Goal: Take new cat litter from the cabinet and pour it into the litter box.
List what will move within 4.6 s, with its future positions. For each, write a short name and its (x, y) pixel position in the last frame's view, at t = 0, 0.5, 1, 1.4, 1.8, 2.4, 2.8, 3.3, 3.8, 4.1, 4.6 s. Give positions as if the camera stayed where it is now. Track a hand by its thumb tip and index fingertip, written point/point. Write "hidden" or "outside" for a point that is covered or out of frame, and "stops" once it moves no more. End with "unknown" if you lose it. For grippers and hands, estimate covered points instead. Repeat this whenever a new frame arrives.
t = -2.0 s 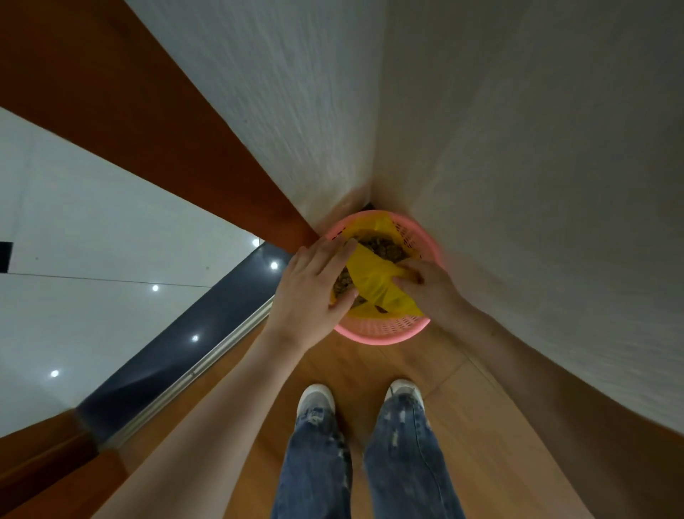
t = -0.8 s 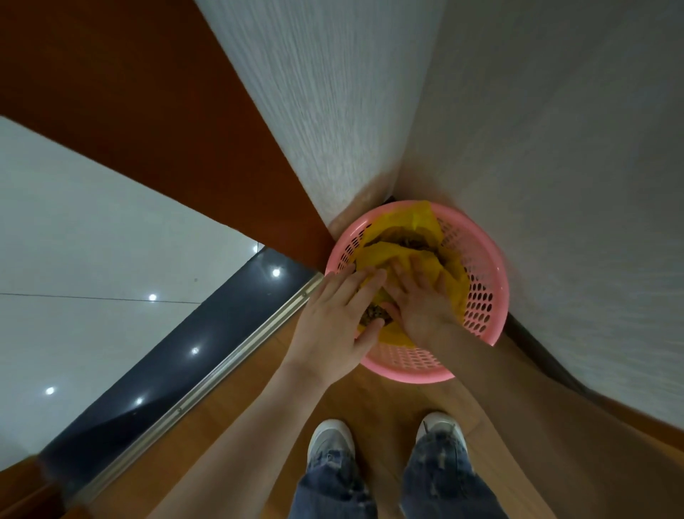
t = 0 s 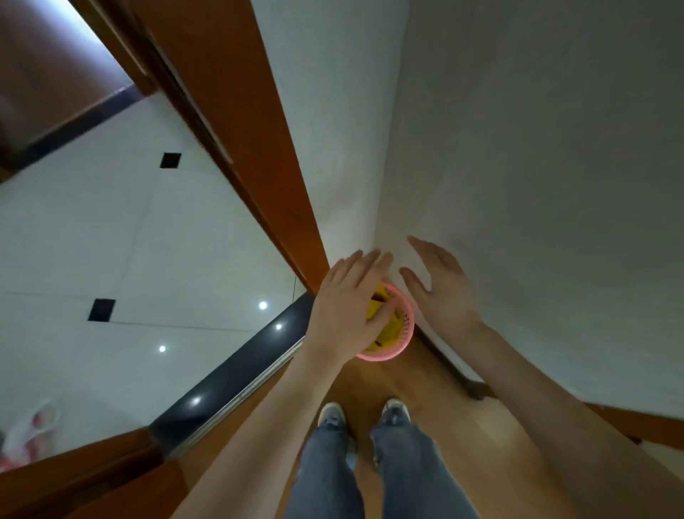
left hand: (396, 294)/(388, 260) outside (549, 487)/(588, 342) outside outside unknown
right hand: (403, 267)/(410, 238) outside outside outside unknown

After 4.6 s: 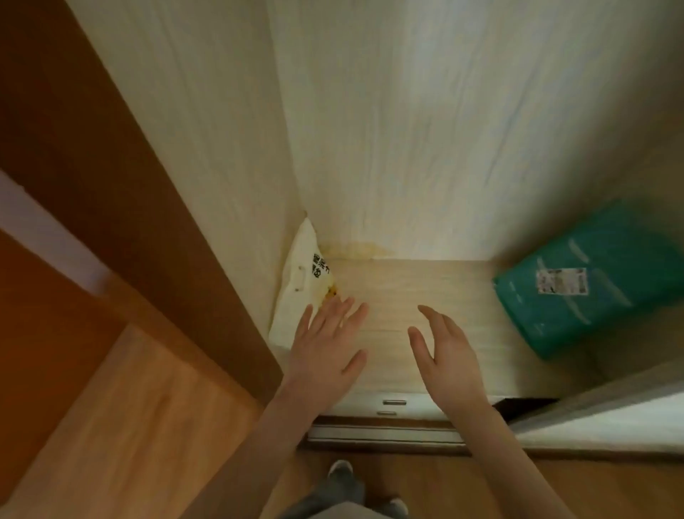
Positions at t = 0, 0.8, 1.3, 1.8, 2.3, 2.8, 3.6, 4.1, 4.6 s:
white and yellow cat litter bag: (305, 287) (309, 286) (325, 283) (335, 294) (377, 317) (390, 331) (382, 336) (378, 331) (382, 328)
left hand: (365, 342)/(364, 297) (313, 307)/(280, 289) (315, 308)/(307, 299) (329, 321)/(326, 303) (349, 305)/(354, 304) (350, 318)/(352, 320) (372, 360)/(364, 321) (358, 351)/(366, 324) (353, 324)/(361, 324)
right hand: (413, 329)/(419, 304) (341, 285)/(335, 254) (347, 279)/(321, 253) (356, 268)/(354, 275) (410, 307)/(417, 305) (421, 300)/(431, 308) (407, 360)/(406, 333) (394, 346)/(386, 326) (425, 339)/(409, 324)

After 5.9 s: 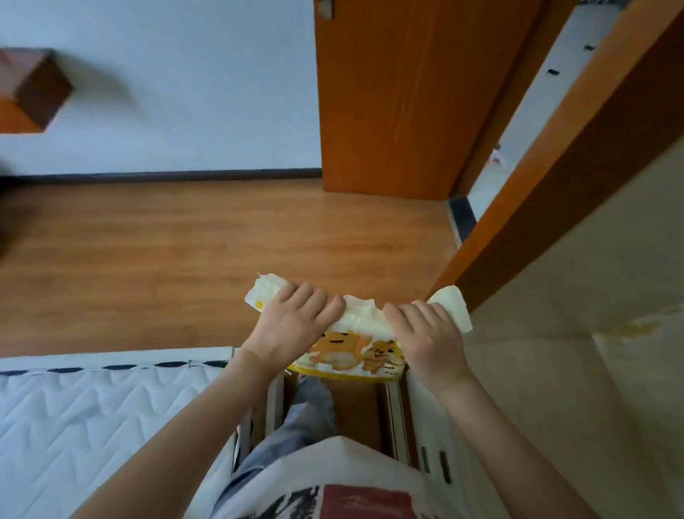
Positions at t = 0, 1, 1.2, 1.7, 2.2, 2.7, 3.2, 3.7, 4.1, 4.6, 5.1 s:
white and yellow cat litter bag: (355, 340) (229, 154) (214, 131) (134, 119) (2, 109) outside outside outside outside outside outside
left hand: (318, 304)/(331, 297) (193, 142)/(196, 135) (176, 133)/(181, 125) (105, 144)/(95, 117) outside outside outside outside outside outside outside
right hand: (395, 313)/(391, 305) (246, 126)/(247, 125) (221, 108)/(223, 108) (136, 108)/(130, 98) (16, 99)/(6, 89) outside outside outside outside outside outside

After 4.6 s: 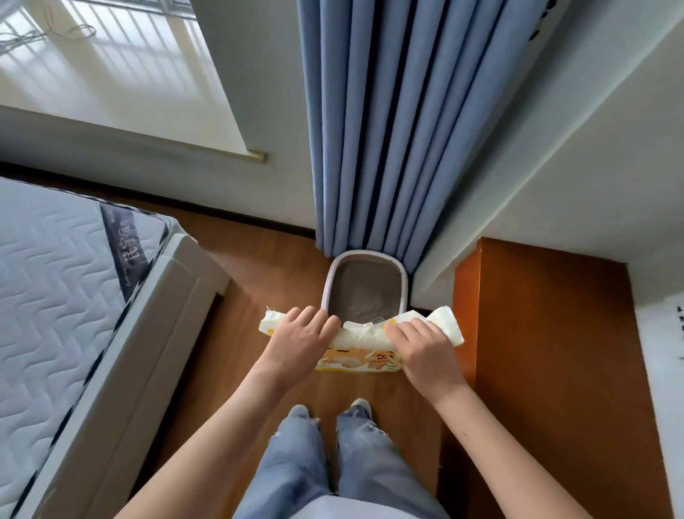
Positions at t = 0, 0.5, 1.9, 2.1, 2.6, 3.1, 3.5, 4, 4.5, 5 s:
white and yellow cat litter bag: (360, 345) (328, 309) (291, 292) (284, 295) (281, 303) (284, 304) (285, 306) (293, 312) stops
left hand: (315, 339)/(328, 325) (298, 313)/(307, 299) (266, 269)/(272, 266) (260, 273)/(265, 270) (255, 284)/(260, 282) (264, 289)/(269, 288) (286, 288)/(284, 277) (327, 278)/(330, 270) (341, 291)/(342, 289) (329, 289)/(332, 287)
right hand: (403, 331)/(393, 330) (366, 306)/(360, 309) (313, 264)/(306, 265) (304, 266)/(299, 268) (293, 275)/(290, 277) (298, 279)/(295, 282) (293, 285)/(293, 279) (329, 277)/(330, 261) (359, 289)/(362, 280) (338, 285)/(336, 281)

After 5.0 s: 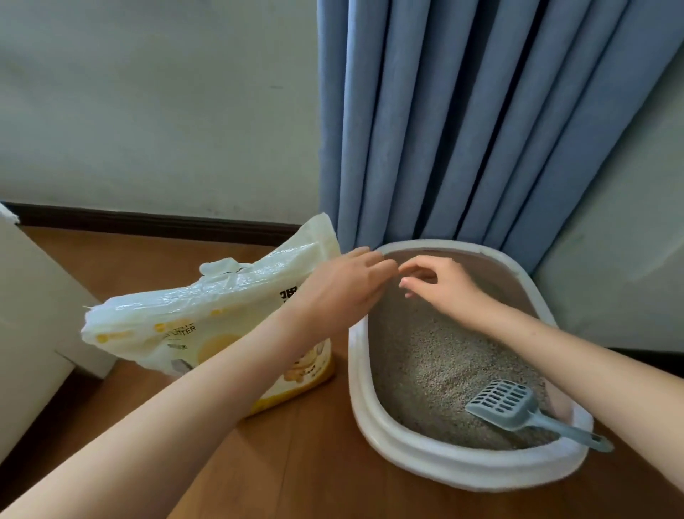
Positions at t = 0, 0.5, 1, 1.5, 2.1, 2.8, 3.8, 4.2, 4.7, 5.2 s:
white and yellow cat litter bag: (219, 326) (246, 334) (262, 332) (238, 315) (223, 323) (220, 319) (196, 335) (211, 328) (241, 287) (250, 298)
left hand: (388, 277)/(394, 273) (323, 280)/(302, 265) (326, 258)/(307, 263) (285, 237)/(269, 230) (244, 226)/(243, 235) (217, 197)/(222, 203) (165, 208)/(150, 188) (82, 340)/(99, 284) (205, 381)/(195, 361) (211, 381)/(192, 342)
right hand: (402, 281)/(395, 273) (334, 272)/(329, 251) (341, 246)/(333, 247) (311, 225)/(317, 210) (295, 219)/(287, 218) (293, 231)/(292, 236) (274, 237)/(271, 230) (201, 245)/(200, 220) unknown

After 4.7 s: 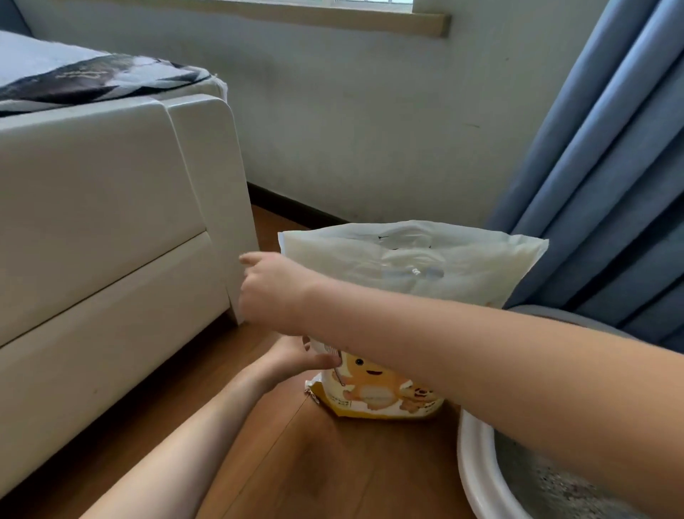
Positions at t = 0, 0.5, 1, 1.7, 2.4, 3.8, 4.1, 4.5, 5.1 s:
white and yellow cat litter bag: (395, 294) (405, 307) (492, 314) (556, 337) (548, 350) (556, 334) (566, 330) (576, 330) (569, 309)
left hand: (345, 366)/(330, 343) (346, 368)/(341, 326) (387, 318)/(383, 330) (484, 267)/(474, 272) (497, 286)/(484, 284) (450, 270)/(441, 265) (464, 256)/(453, 252) (474, 252)/(465, 246) (480, 225)/(471, 218)

